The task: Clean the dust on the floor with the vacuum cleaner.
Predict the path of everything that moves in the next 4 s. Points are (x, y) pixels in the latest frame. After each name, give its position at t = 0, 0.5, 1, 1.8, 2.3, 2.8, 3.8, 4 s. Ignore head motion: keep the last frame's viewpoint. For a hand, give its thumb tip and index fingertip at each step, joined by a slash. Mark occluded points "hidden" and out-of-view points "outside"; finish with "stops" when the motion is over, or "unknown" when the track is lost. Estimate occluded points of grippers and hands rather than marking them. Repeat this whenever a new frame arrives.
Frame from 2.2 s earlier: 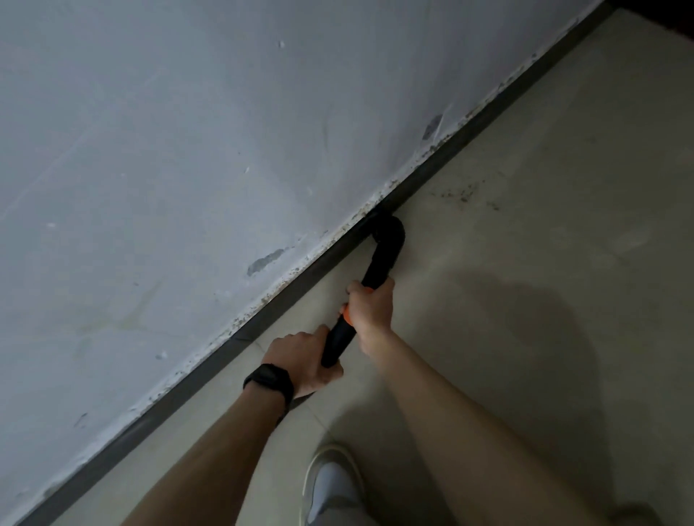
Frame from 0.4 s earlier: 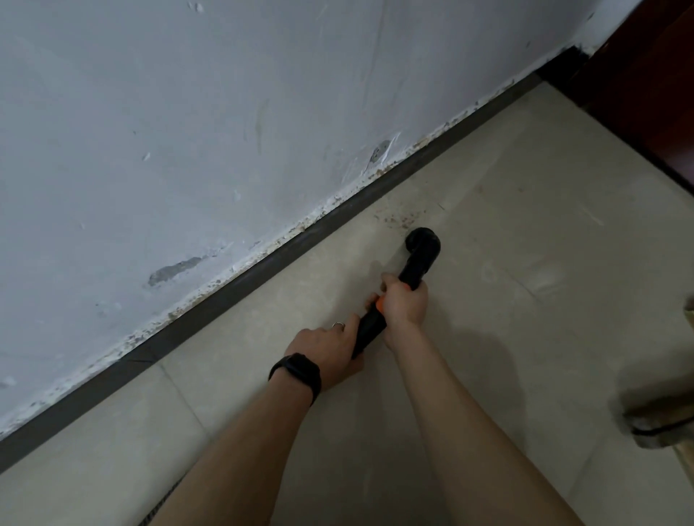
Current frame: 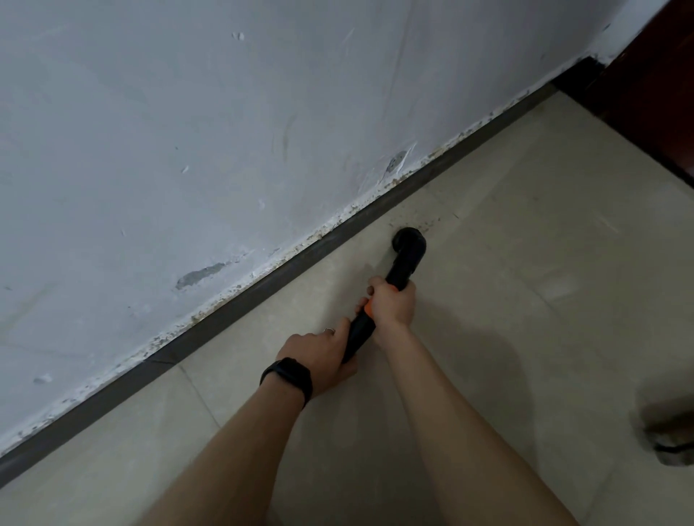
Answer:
black vacuum hose with brush nozzle: (376, 304) (363, 284) (314, 313) (415, 303) (409, 280) (395, 259) (342, 313) (404, 308)
left hand: (354, 350)/(340, 332) (346, 332)/(331, 315) (280, 383)/(268, 360) (381, 357)/(378, 316) (379, 334)/(372, 295) (369, 318)/(358, 288) (324, 380)/(307, 353) (372, 365)/(366, 323)
right hand: (371, 284)/(383, 281) (357, 268)/(365, 264) (291, 305)/(319, 299) (397, 291)/(418, 291) (390, 275)/(410, 271) (375, 258)/(395, 251) (329, 297)/(355, 297) (393, 292)/(415, 294)

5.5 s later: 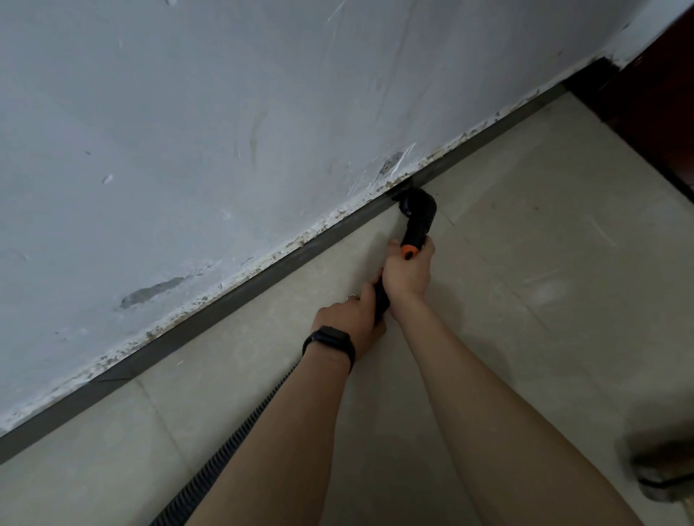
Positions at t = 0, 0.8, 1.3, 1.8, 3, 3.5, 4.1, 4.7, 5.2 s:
black vacuum hose with brush nozzle: (409, 253) (307, 319) (387, 322) (499, 287) (479, 240) (429, 237) (536, 223) (649, 158) (588, 129)
left hand: (380, 313)/(366, 292) (270, 389)/(259, 358) (348, 388)/(342, 353) (457, 349)/(441, 332) (451, 306)/(436, 298) (401, 311)/(385, 301) (506, 290)/(484, 276) (628, 203)/(603, 186) (577, 153)/(565, 144)
right hand: (397, 241)/(422, 236) (295, 305)/(341, 296) (375, 307)/(407, 303) (488, 275)/(511, 277) (473, 227)/(493, 225) (419, 225)/(443, 219) (518, 211)/(528, 218) (625, 146)/(616, 159) (580, 117)/(578, 123)

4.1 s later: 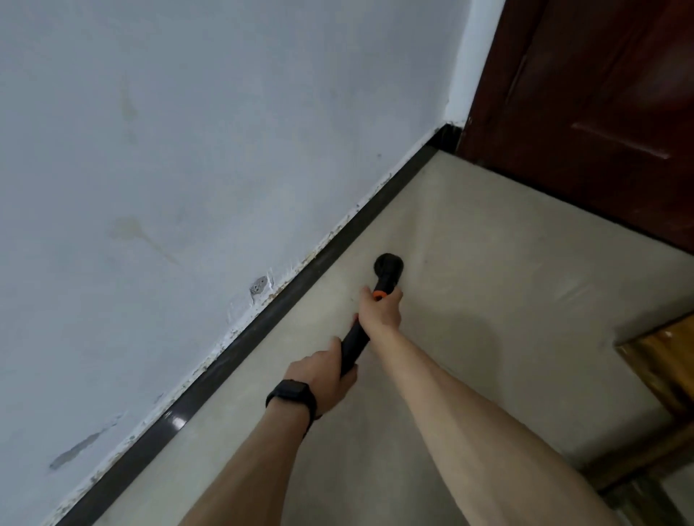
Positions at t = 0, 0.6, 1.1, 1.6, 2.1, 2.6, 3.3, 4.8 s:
black vacuum hose with brush nozzle: (378, 296) (452, 217) (434, 191) (441, 165) (431, 178) (391, 228) (331, 302) hidden
left hand: (356, 363)/(339, 355) (433, 264)/(415, 254) (425, 215)/(415, 210) (430, 188)/(420, 186) (421, 217)/(409, 217) (385, 279)/(372, 277) (332, 357)/(316, 360) unknown
right hand: (366, 289)/(389, 285) (437, 211)/(446, 216) (429, 181)/(431, 185) (439, 154)/(441, 160) (425, 177)/(436, 179) (384, 224)/(399, 222) (314, 293)/(332, 293) unknown

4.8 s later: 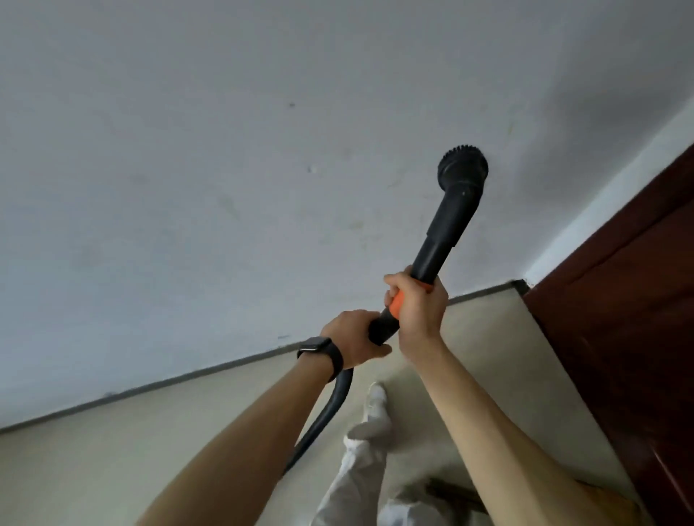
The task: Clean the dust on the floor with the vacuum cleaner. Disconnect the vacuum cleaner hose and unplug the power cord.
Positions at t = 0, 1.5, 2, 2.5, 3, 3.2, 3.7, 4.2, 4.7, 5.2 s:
black vacuum hose with brush nozzle: (412, 290) outside outside outside outside outside outside outside outside outside
left hand: (393, 349)/(382, 337) outside outside outside outside outside outside outside outside outside
right hand: (385, 279)/(400, 282) outside outside outside outside outside outside outside outside outside

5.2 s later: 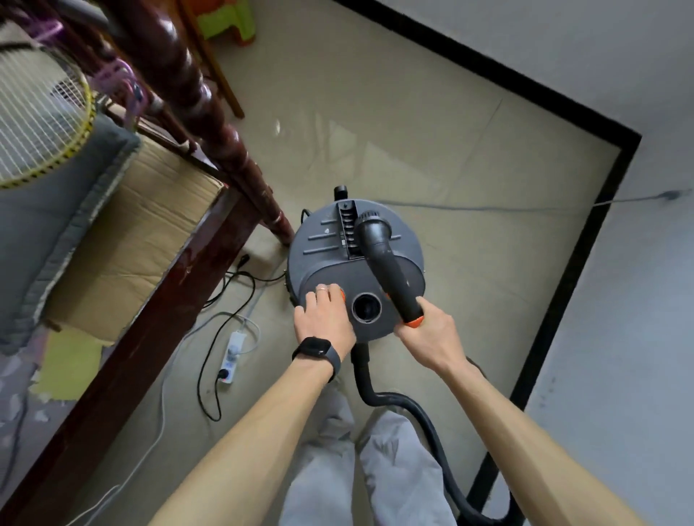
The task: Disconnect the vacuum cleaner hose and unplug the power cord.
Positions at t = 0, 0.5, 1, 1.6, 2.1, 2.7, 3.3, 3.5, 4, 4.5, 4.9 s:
black vacuum hose with brush nozzle: (412, 316) (563, 247) (563, 184) outside outside (445, 98) (467, 209) (402, 225) (298, 190) (298, 194) (300, 197)
left hand: (343, 322)/(333, 293) (475, 235)/(469, 215) (501, 255)/(504, 159) (504, 42)/outside outside/(675, 0) (297, 316)/(276, 318) (372, 297)/(347, 280) (385, 263)/(381, 227) (213, 264)/(204, 239) (252, 291)/(225, 283) (269, 254)/(243, 229)
right hand: (401, 329)/(406, 323) (619, 313)/(638, 294) outside outside outside (585, 215)/(605, 207) (522, 225)/(525, 197) (438, 234)/(420, 197) (374, 222)/(393, 208) (342, 200)/(338, 179) (347, 203)/(333, 181)

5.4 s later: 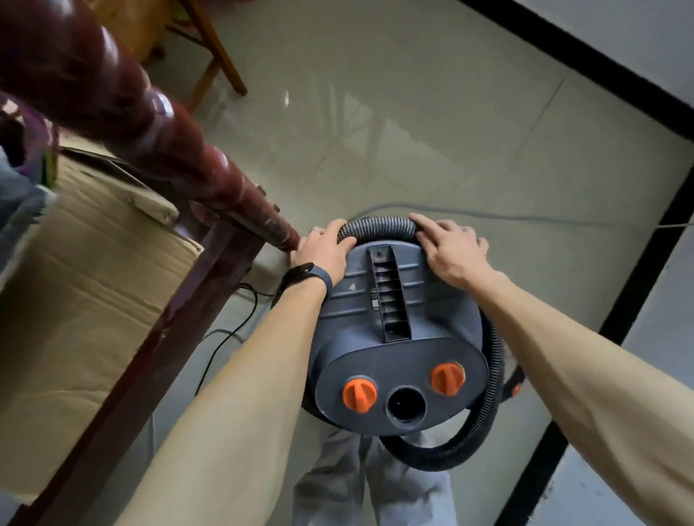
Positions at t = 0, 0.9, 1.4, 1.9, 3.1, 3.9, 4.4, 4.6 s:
black vacuum hose with brush nozzle: (380, 228) (375, 232) (411, 236) stops
black power cord with plug: (222, 345) (222, 345) (222, 345) (222, 345) (222, 345) (220, 398) (217, 440) (243, 486)
left hand: (352, 237)/(344, 222) (364, 222)/(350, 231) (336, 249)/(340, 240) (326, 304)/(316, 274) (215, 475)/(208, 452) (209, 406)/(215, 415) (204, 460)/(206, 477) outside
right hand: (416, 233)/(411, 215) (385, 222)/(392, 217) (382, 265)/(396, 242) (381, 320)/(403, 277) (238, 492)/(250, 452) (225, 403)/(224, 381) (197, 500)/outside outside

